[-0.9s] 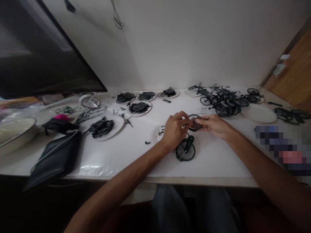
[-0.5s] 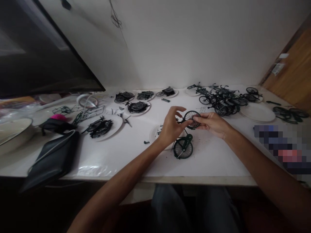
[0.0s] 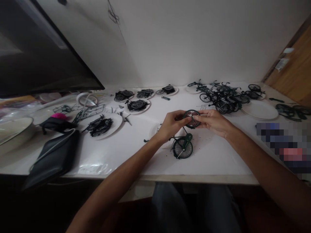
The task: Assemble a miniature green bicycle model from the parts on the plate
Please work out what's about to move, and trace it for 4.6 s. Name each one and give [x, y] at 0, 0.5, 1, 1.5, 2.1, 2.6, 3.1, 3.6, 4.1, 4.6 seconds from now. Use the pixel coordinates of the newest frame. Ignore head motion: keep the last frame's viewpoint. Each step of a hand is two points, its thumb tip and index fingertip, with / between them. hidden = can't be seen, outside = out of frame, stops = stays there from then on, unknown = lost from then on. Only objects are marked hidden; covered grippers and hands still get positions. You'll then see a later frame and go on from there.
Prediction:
miniature green bicycle model: [186, 135] [185, 136] [187, 138] [186, 139] [185, 139] [185, 142] stops
left hand: [193, 118]/[193, 118] [160, 105]/[161, 104] [154, 132]/[158, 130] [151, 126]/[157, 126] [175, 127]/[180, 126] [182, 131]/[185, 131] stops
right hand: [193, 117]/[190, 116] [193, 121]/[190, 118] [194, 125]/[190, 122] [194, 127]/[190, 124] [190, 121]/[189, 122] [189, 125]/[186, 123] [189, 126]/[185, 125] stops

